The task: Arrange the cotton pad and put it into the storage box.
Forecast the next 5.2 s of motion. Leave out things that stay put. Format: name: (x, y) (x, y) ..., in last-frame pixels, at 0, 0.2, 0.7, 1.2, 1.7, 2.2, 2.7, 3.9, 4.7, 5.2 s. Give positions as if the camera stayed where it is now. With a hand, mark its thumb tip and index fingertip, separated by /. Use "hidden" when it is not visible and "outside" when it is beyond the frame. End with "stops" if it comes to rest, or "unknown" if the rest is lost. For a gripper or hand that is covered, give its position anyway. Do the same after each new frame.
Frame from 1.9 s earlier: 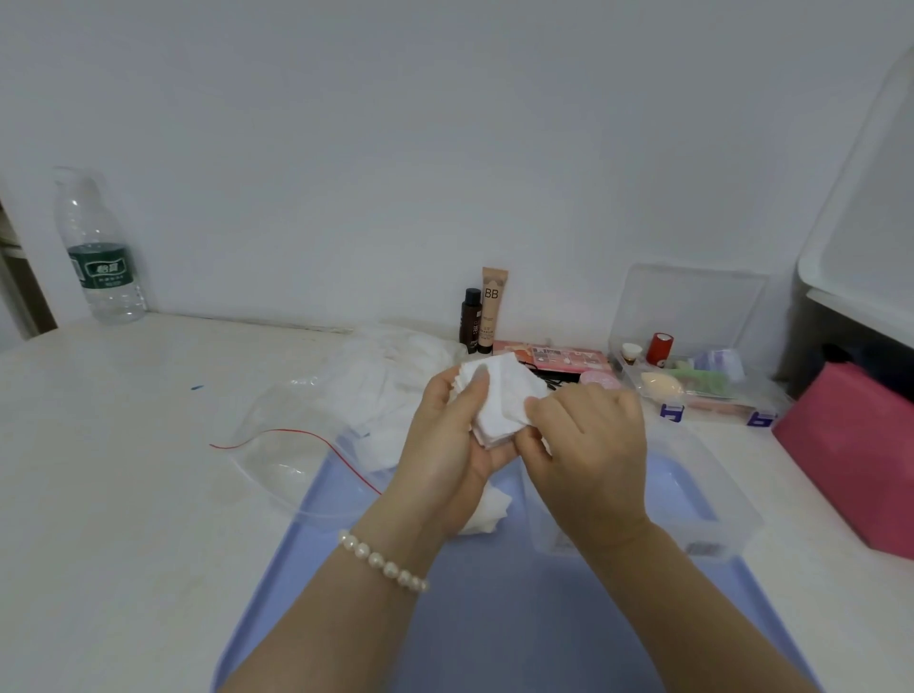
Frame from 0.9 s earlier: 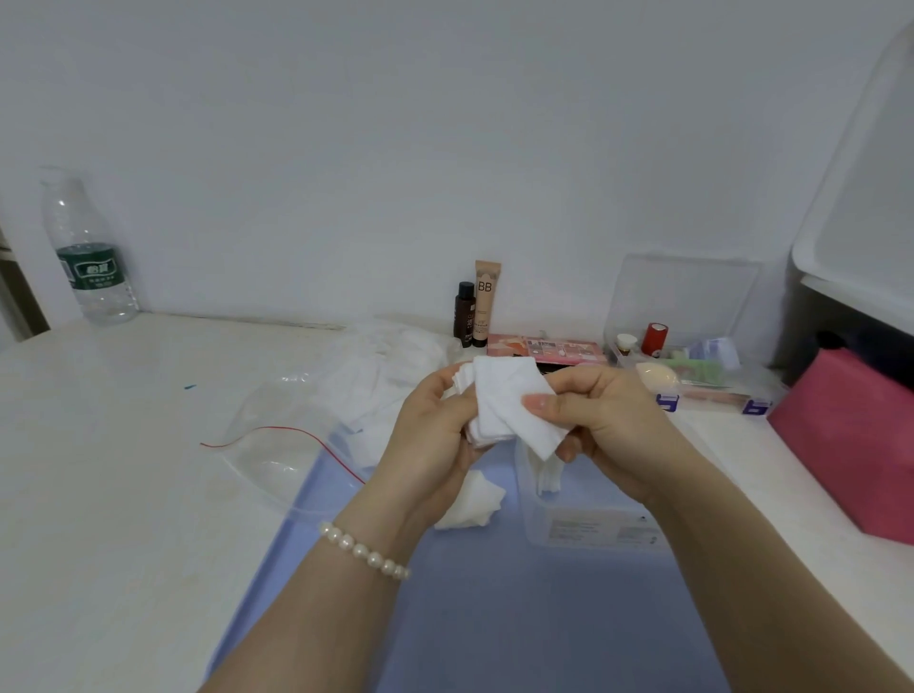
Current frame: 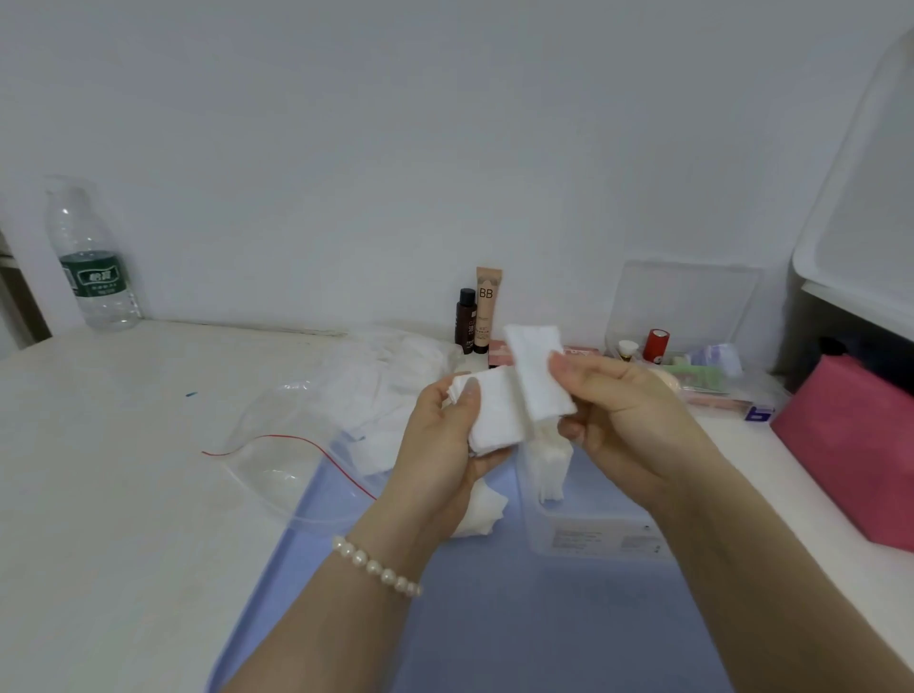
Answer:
stack of white cotton pads: (507, 399) (503, 404) (495, 409) (541, 439) (651, 431) (600, 466) (579, 462) (587, 470) stops
small stack of white cotton pads: (481, 509) (481, 509) (481, 509) (481, 509) (481, 509) hidden hidden (494, 471) (537, 432) (529, 434)
left hand: (476, 381)/(483, 374) (489, 385)/(492, 375) (505, 378)/(501, 381) (544, 433)/(542, 380) (524, 406)/(528, 382) (546, 431)/(534, 407) (536, 449)/(521, 410) (494, 491)/(492, 433) (534, 428)/(546, 416) (524, 431)/(509, 408)
right hand: (550, 362)/(531, 373) (514, 385)/(516, 395) (503, 396)/(516, 404) (523, 416)/(531, 395) (649, 398)/(671, 394) (599, 436)/(610, 436) (566, 416)/(586, 438) (597, 354)/(605, 384) (541, 399)/(539, 397) (539, 409)/(539, 393)

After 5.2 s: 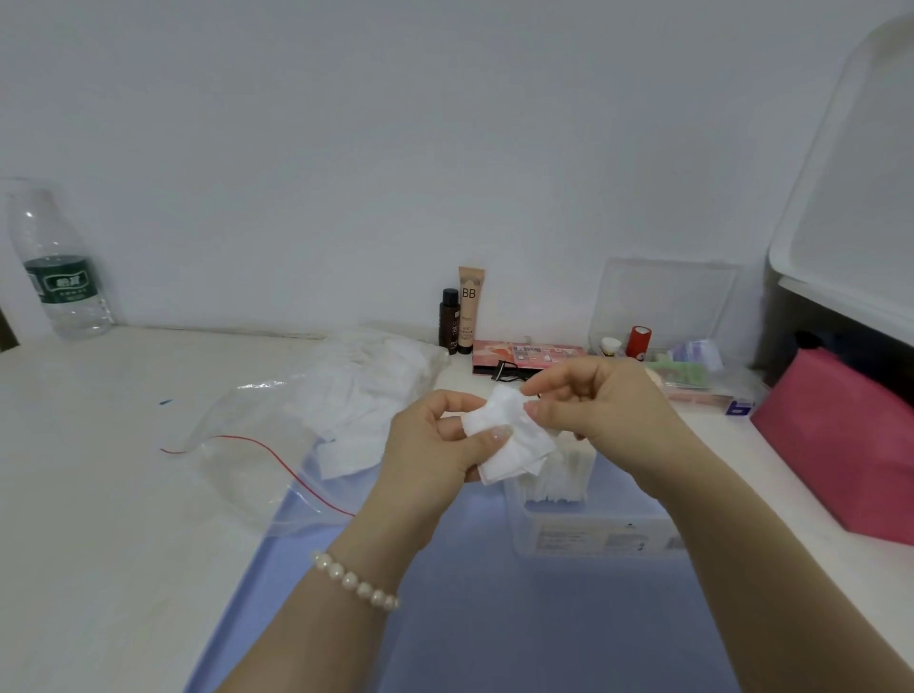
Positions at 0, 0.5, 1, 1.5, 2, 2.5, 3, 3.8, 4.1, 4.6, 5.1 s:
small stack of white cotton pads: (508, 434) (519, 405) (509, 405) (543, 439) (543, 449) (542, 447) (551, 460) (537, 389) (511, 391) (513, 395) (493, 413)
left hand: (506, 432)/(491, 408) (520, 429)/(504, 409) (494, 405)/(499, 417) (501, 426)/(512, 441) (503, 432)/(523, 446) (507, 416)/(526, 442) (522, 453)/(528, 450) (504, 434)/(502, 384) (502, 420)/(491, 373) (510, 426)/(496, 376) (492, 383)/(520, 379)
right hand: (520, 408)/(520, 392) (536, 378)/(536, 386) (539, 400)/(531, 399) (561, 416)/(545, 415) (535, 421)/(543, 421) (530, 420)/(539, 422) (526, 435)/(535, 419) (561, 355)/(555, 362) (516, 377)/(521, 383) (517, 378)/(523, 382) (496, 392)/(505, 381)

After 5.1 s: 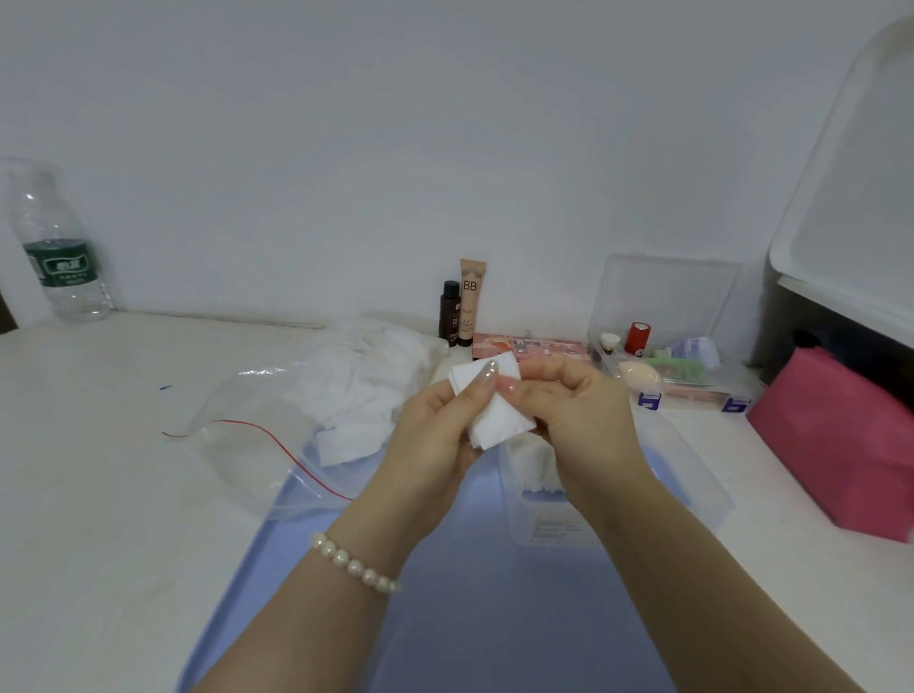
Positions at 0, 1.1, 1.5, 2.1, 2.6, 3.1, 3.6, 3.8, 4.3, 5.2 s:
small stack of white cotton pads: (493, 402) (296, 366) (359, 381) (341, 391) (368, 386) (498, 426) (510, 439) (502, 426) (530, 434) (540, 440)
few loose white cotton pads: hidden (429, 428) (435, 413) (420, 449) (441, 463) (575, 419) (570, 427) (563, 420) (549, 432) (555, 438)
clear zip bag with red seal: (314, 407) (379, 410) (393, 403) stops
left hand: (493, 373)/(520, 370) (290, 331)/(319, 343) (355, 351)/(383, 362) (337, 357)/(367, 362) (371, 343)/(403, 348) (512, 398)/(539, 390) (499, 399)/(530, 387) (493, 401)/(514, 371) (474, 396)/(549, 401) (494, 401)/(554, 405)
right hand: (496, 382)/(505, 372) (479, 477)/(474, 476) (431, 465)/(428, 402) (437, 457)/(432, 435) (448, 459)/(429, 439) (581, 415)/(552, 399) (573, 428)/(555, 415) (562, 442)/(538, 414) (540, 456)/(530, 447) (568, 434)/(562, 424)

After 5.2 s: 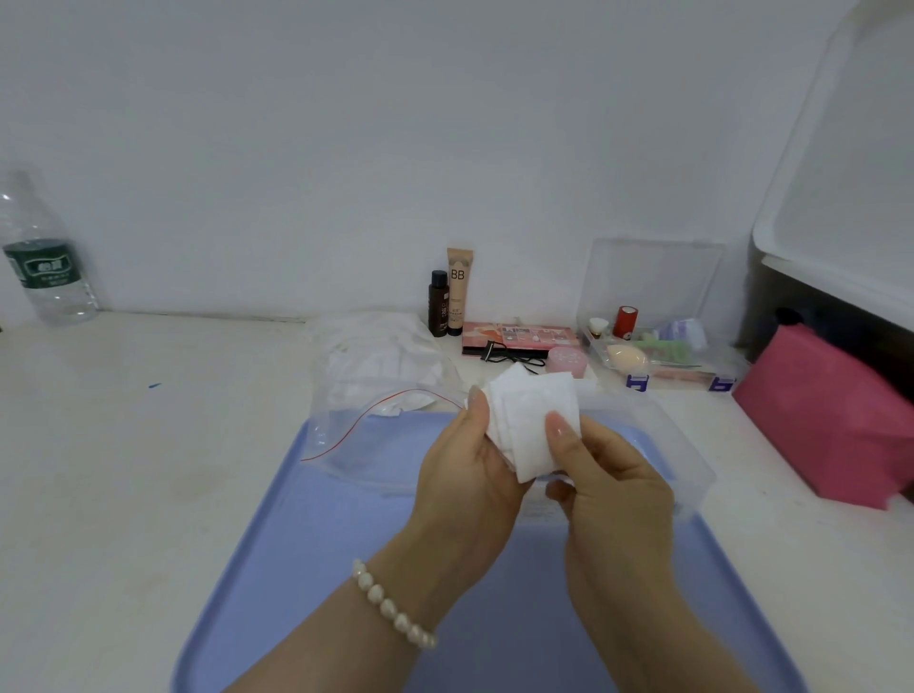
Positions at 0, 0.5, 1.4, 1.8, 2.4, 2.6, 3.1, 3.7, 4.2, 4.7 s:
small stack of white cotton pads: (526, 421) (519, 442) (553, 466) (526, 439) (553, 483) (555, 489) (559, 485) (618, 410) (583, 434) (576, 437)
few loose white cotton pads: (540, 419) (597, 409) (564, 460) (536, 433) (555, 484) (556, 490) (560, 484) (620, 410) (587, 434) (581, 437)
left hand: (479, 385)/(539, 387) (498, 400)/(539, 411) (533, 417)/(578, 443) (486, 394)/(540, 413) (528, 415)/(576, 450) (534, 419)/(583, 458) (577, 514)/(582, 445) (502, 431)/(509, 432) (518, 460)/(506, 449) (514, 463)/(498, 450)
right hand: (552, 414)/(546, 404) (625, 393)/(597, 384) (546, 441)/(548, 420) (553, 416)/(569, 423) (558, 444)/(553, 446) (558, 445)/(554, 452) (558, 441)/(558, 412) (620, 399)/(637, 395) (576, 417)/(589, 426) (557, 407)/(577, 438)

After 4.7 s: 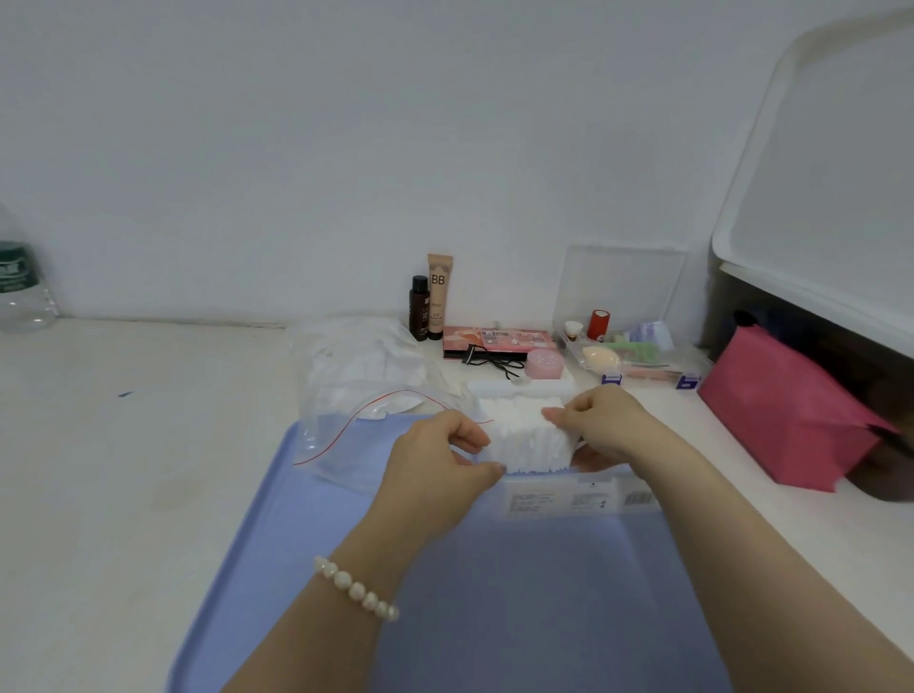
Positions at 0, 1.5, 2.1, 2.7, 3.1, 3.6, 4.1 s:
bunch of white cotton pads: hidden hidden (373, 456) (354, 436) (367, 458) (372, 464) (447, 427)
clear zip bag with red seal: (367, 393) (338, 364) (356, 391) (354, 387) (358, 390) (360, 391) (368, 398)
left hand: (502, 460)/(487, 447) (300, 417)/(341, 348) (306, 443)/(349, 372) (313, 442)/(358, 385) (313, 437)/(355, 389) (315, 437)/(359, 386) (351, 391)/(367, 382)
right hand: (539, 406)/(558, 435) (333, 376)/(339, 382) (405, 483)/(392, 476) (336, 439)/(367, 432) (372, 450)/(384, 447) (391, 467)/(380, 447) (454, 423)/(453, 394)

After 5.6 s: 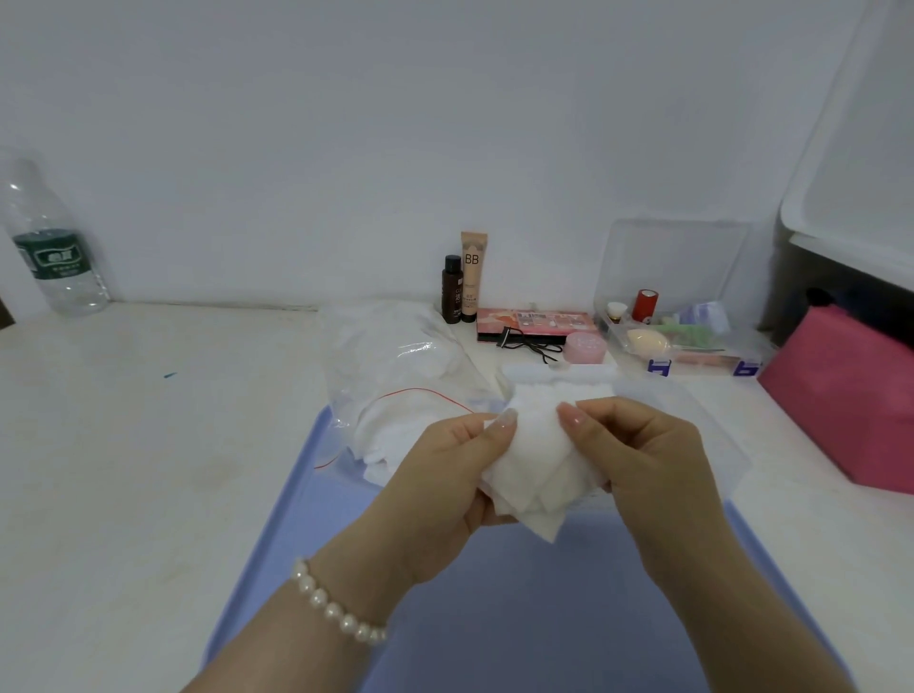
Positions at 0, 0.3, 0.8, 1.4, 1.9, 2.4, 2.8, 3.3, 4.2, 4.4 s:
bunch of white cotton pads: (540, 464) (526, 440) (530, 436) (522, 430) (522, 420) (516, 417) (524, 435) (555, 432) (546, 466) (556, 434)
left hand: (519, 415)/(556, 438) (491, 400)/(533, 410) (518, 419)/(542, 410) (520, 420)/(532, 397) (529, 443)/(536, 392) (535, 458)/(545, 401) (516, 422)/(559, 419) (520, 438)/(539, 428) (538, 511)/(574, 449) (536, 445)/(575, 420)
right hand: (560, 406)/(555, 422) (661, 365)/(652, 377) (553, 397)/(562, 421) (549, 406)/(576, 414) (521, 425)/(552, 408) (514, 450)/(544, 434) (525, 438)/(535, 426) (605, 404)/(594, 354) (539, 438)/(545, 429) (562, 411)/(567, 398)

